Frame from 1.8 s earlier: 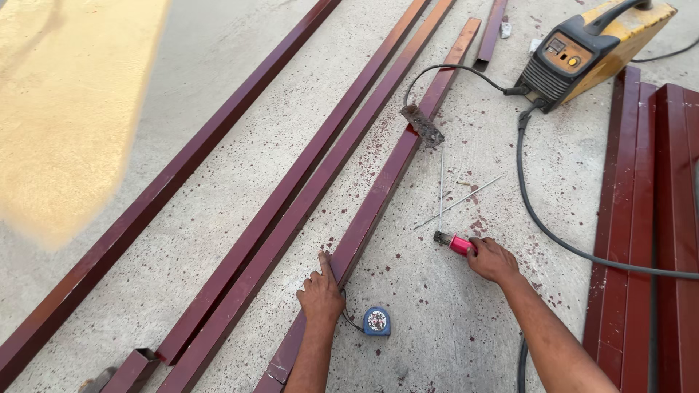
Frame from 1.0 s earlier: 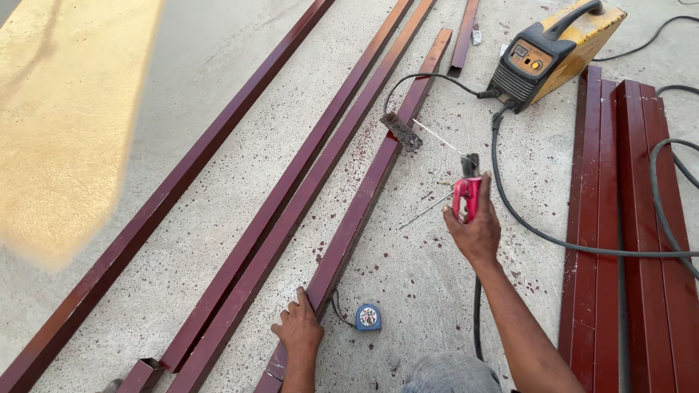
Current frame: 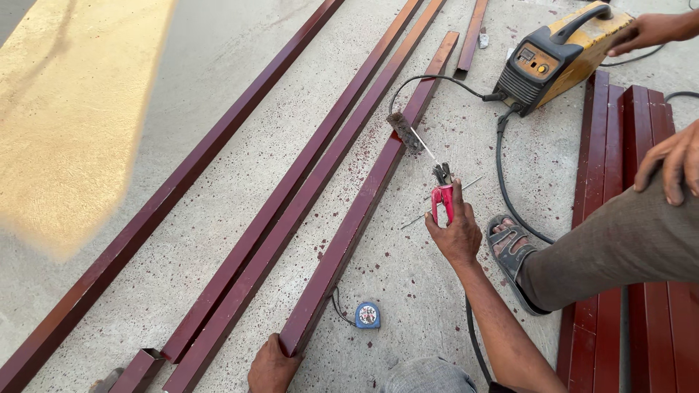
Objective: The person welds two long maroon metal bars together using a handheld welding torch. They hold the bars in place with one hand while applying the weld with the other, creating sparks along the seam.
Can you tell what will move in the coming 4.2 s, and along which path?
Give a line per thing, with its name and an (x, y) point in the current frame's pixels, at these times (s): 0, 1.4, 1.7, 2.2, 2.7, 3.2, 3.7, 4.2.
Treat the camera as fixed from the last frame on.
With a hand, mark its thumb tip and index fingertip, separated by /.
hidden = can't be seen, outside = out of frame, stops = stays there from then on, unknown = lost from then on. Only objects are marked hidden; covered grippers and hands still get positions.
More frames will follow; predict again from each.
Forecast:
red welding electrode holder with rod: (442, 198) (438, 199) (432, 203) stops
left hand: (303, 358)/(280, 350) (293, 361)/(263, 340) (292, 359)/(262, 339) (292, 358)/(261, 337) (292, 361)/(261, 339) (291, 372)/(262, 345) stops
right hand: (427, 217)/(460, 179) (422, 218)/(456, 182) (422, 223)/(447, 185) (423, 227)/(448, 189) (421, 229)/(448, 188) (418, 229)/(446, 191) (418, 227)/(451, 188) (420, 230)/(453, 193)

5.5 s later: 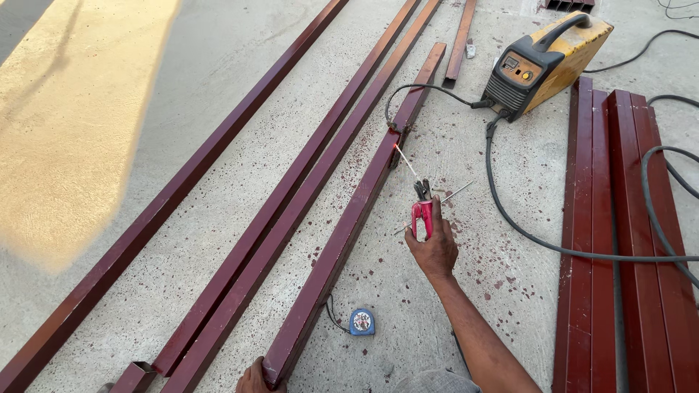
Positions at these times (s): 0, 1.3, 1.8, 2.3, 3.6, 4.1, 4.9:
red welding electrode holder with rod: (423, 211) (421, 211) (442, 211) (399, 217) (377, 378) (381, 385) (380, 387)
long maroon metal bar with seam: (354, 218) (354, 219) (356, 219) (349, 220) outside outside outside
left hand: (282, 384)/(260, 349) (282, 387)/(260, 354) (282, 386)/(260, 353) (279, 389)/(254, 361) outside outside outside
right hand: (408, 231)/(438, 196) (407, 230)/(437, 196) (414, 218)/(465, 197) (391, 238)/(409, 199) outside/(369, 355) outside/(371, 365) outside/(368, 365)

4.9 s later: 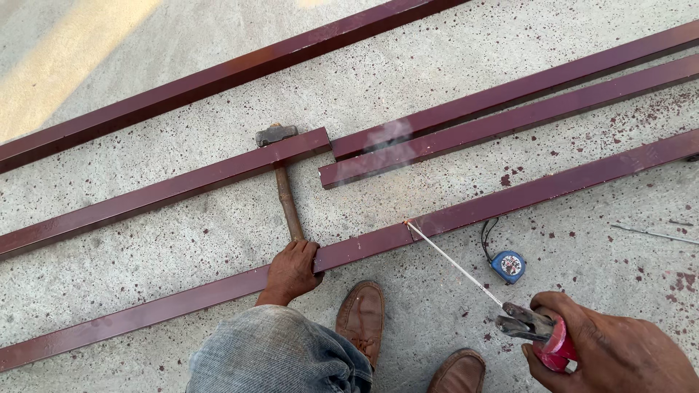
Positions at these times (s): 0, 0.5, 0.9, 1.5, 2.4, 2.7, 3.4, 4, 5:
red welding electrode holder with rod: (544, 334) (540, 331) (568, 325) outside outside (507, 392) outside stops
long maroon metal bar with seam: (366, 246) (365, 246) (367, 245) (372, 231) (373, 231) (375, 230) (374, 232) (372, 229) (370, 234)
left hand: (320, 274)/(314, 252) (322, 273)/(316, 252) (320, 276)/(313, 253) (318, 268)/(309, 240) (317, 269)/(303, 249) (315, 267)/(304, 246) (319, 267)/(307, 243) stops
right hand: (536, 358)/(544, 305) (534, 356)/(544, 302) (545, 345)/(563, 296) outside/(525, 378) (506, 392)/(503, 359) outside/(503, 362) (510, 390)/(505, 361) outside/(508, 353) outside/(505, 361)

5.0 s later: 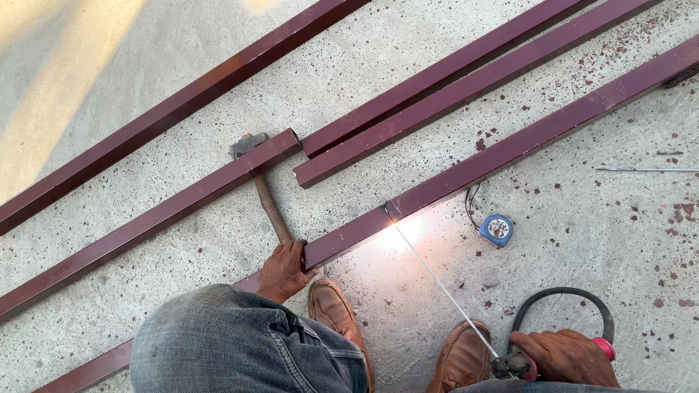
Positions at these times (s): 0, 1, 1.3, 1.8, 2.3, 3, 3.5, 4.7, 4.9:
red welding electrode holder with rod: (522, 367) (534, 372) (536, 372) (537, 372) (535, 373) outside outside (507, 59) (488, 66)
long maroon metal bar with seam: (360, 229) (359, 233) (360, 233) (361, 232) (359, 234) (368, 227) (370, 229) (384, 235) (386, 243)
left hand: (320, 276)/(303, 245) (321, 274)/(305, 246) (321, 276)/(306, 248) (322, 276)/(306, 247) (320, 275)/(305, 247) (327, 273)/(309, 240) (327, 266)/(314, 233) (319, 270)/(325, 241) (320, 281)/(326, 252)
right hand: (522, 366)/(512, 331) (536, 366)/(525, 332) (533, 365)/(527, 335) (535, 361)/(527, 335) (539, 365)/(528, 334) (678, 158)/(682, 160) outside (494, 100)/(480, 50) (483, 103)/(466, 53)

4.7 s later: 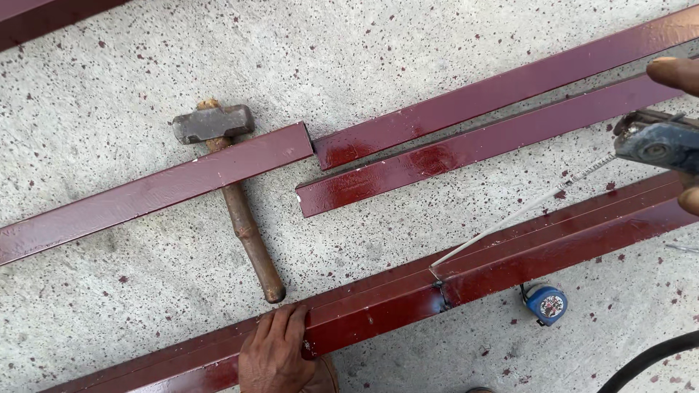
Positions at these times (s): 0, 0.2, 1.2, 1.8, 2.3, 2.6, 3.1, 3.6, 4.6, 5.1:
red welding electrode holder with rod: (668, 144) (643, 152) (630, 171) (628, 178) (634, 161) (631, 172) outside (577, 294) outside outside
long maroon metal bar with seam: (388, 303) (389, 312) (392, 319) (395, 323) (395, 322) (393, 320) (381, 303) (370, 293) (361, 236) (361, 219)
left hand: (296, 348)/(301, 302) (296, 362)/(301, 312) (308, 370)/(308, 318) (311, 371)/(313, 324) (308, 376)/(310, 322) (308, 369)/(314, 317) (307, 352)/(309, 312) (326, 380)/(316, 337) (272, 306)/(243, 275) (260, 303)/(248, 256)
right hand: (615, 195)/(618, 95) (607, 204)/(602, 100) (597, 217)/(600, 112) (603, 221)/(598, 120) (612, 205)/(601, 105) (602, 216)/(595, 113) (606, 267)/(658, 144) (521, 299)/(601, 226) outside/(576, 384) outside/(532, 381)

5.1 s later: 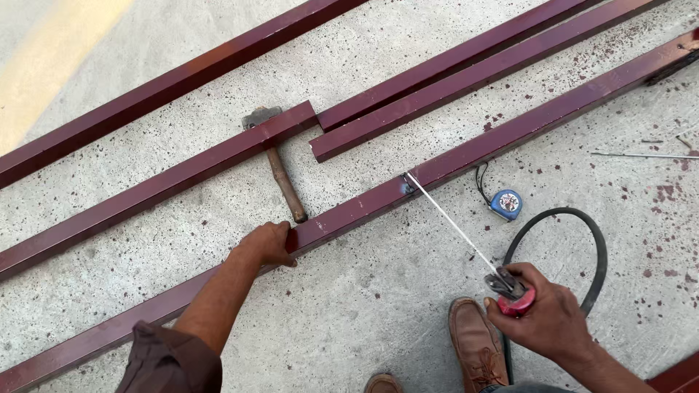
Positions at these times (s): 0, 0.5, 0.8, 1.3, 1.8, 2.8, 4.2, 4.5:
red welding electrode holder with rod: (511, 293) (500, 292) (502, 293) (503, 286) (496, 286) stops
left hand: (295, 268)/(287, 237) (304, 255)/(288, 237) (300, 251)/(290, 236) (302, 248)/(290, 234) stops

